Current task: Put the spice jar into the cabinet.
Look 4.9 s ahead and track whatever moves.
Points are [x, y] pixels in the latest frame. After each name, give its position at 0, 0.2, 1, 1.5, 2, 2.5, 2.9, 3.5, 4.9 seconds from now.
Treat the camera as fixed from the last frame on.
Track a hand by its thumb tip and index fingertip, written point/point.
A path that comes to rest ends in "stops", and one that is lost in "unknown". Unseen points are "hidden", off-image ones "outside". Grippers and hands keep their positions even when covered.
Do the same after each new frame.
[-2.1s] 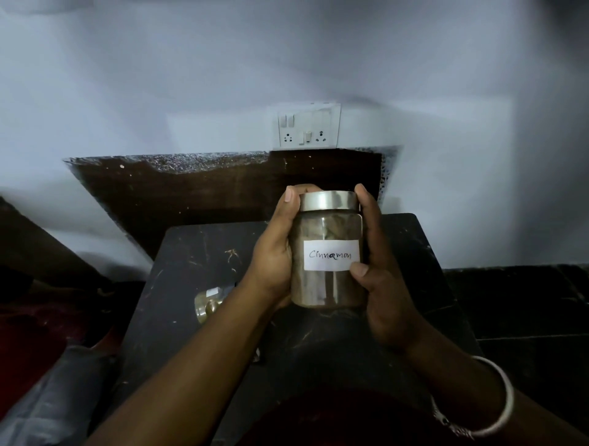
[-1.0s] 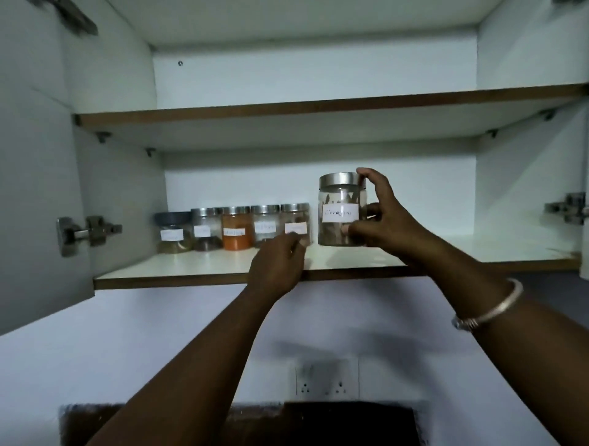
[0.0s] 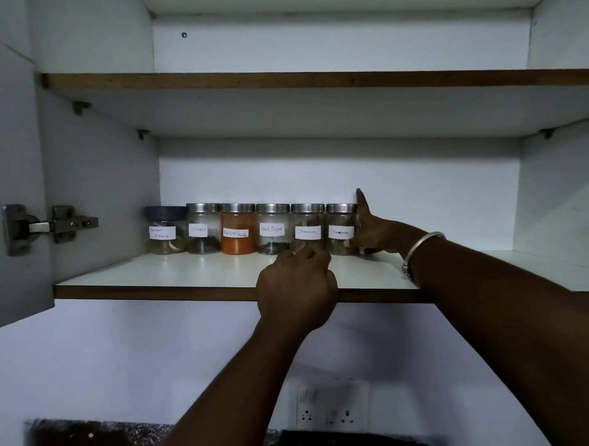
black pepper jar with grey lid: outside outside outside outside outside outside outside [390, 297] [373, 230]
left hand: [322, 268]/[320, 276] [323, 271]/[320, 277] outside outside outside outside outside [436, 256]/[423, 240] [327, 255]/[336, 256]
right hand: [349, 247]/[365, 190] [361, 255]/[378, 209] outside outside outside outside outside [470, 371]/[467, 239] [397, 269]/[393, 248]

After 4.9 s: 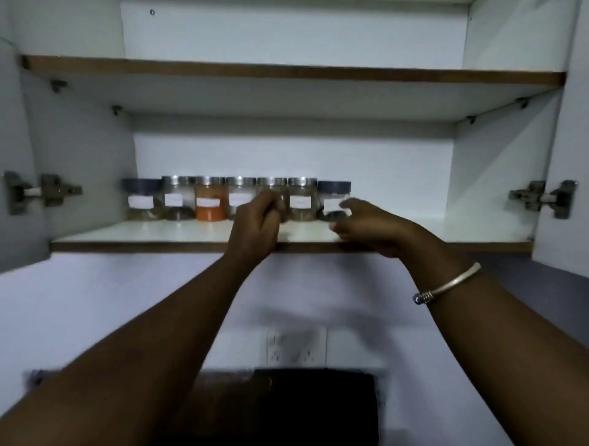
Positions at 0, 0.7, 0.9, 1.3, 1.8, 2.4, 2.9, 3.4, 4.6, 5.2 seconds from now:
coriander powder jar with grey lid: hidden outside outside outside outside outside [340, 276] [381, 197] [364, 201] [364, 201]
left hand: [274, 215]/[282, 216] outside outside outside outside outside [298, 255]/[318, 222] [300, 206]/[298, 190] [291, 233]/[297, 224] outside
right hand: [331, 227]/[331, 212] outside outside outside outside outside [347, 291]/[374, 214] [377, 199]/[387, 185] [332, 242]/[332, 237] outside

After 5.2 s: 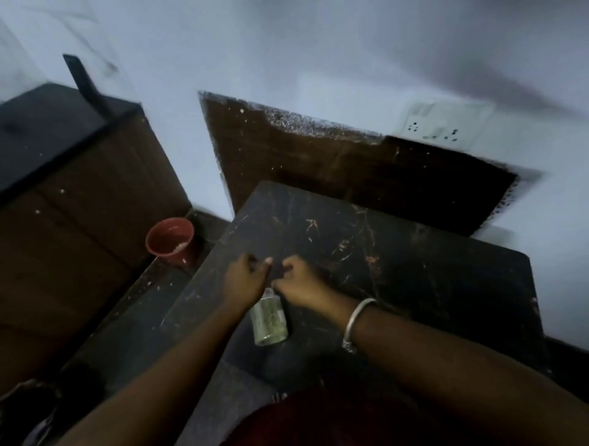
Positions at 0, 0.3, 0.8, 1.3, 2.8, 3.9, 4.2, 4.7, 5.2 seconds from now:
fennel jar with silver lid: [269, 318] [270, 314] [348, 253] [462, 236] outside outside outside stops
left hand: [270, 260]/[261, 266] [273, 316]/[256, 315] [325, 223]/[357, 239] [442, 186]/[452, 207] outside outside outside outside outside
right hand: [273, 283]/[279, 267] [275, 314]/[279, 298] [321, 279]/[366, 221] [415, 265]/[493, 192] outside outside outside outside outside

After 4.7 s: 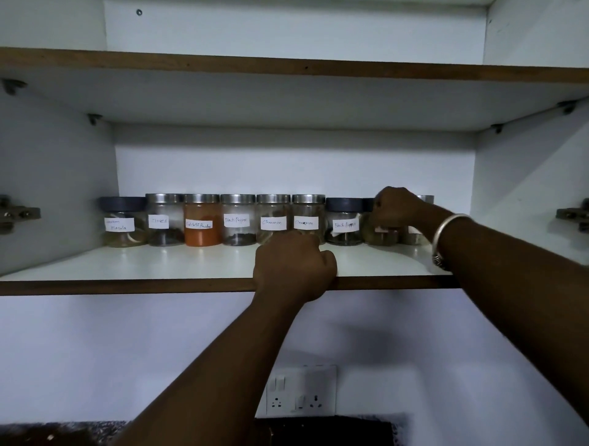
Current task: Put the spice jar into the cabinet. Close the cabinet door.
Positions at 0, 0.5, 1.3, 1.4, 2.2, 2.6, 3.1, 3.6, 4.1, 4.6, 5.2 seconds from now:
wooden cabinet door with white inside: hidden outside outside outside outside outside outside outside outside outside [129, 58]
left hand: [323, 246]/[312, 261] [325, 248]/[311, 261] [321, 246]/[312, 257] [321, 247]/[310, 258] [322, 248]/[310, 260] [320, 249]/[306, 264] [222, 238]/[256, 217] unknown
right hand: [369, 227]/[378, 223] [303, 219]/[305, 225] [381, 205]/[376, 200] [381, 206]/[376, 200] [422, 205]/[417, 196] [415, 203]/[420, 187] [220, 222]/[218, 206] unknown

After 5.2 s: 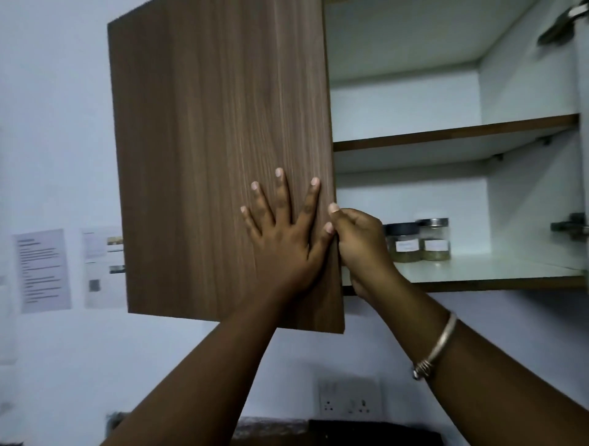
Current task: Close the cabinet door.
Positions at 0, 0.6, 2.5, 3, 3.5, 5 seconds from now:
wooden cabinet door with white inside: [497, 210] [497, 210] hidden [488, 139] [469, 136] [469, 154]
right hand: [333, 204]/[319, 224] [337, 209]/[330, 230] unknown

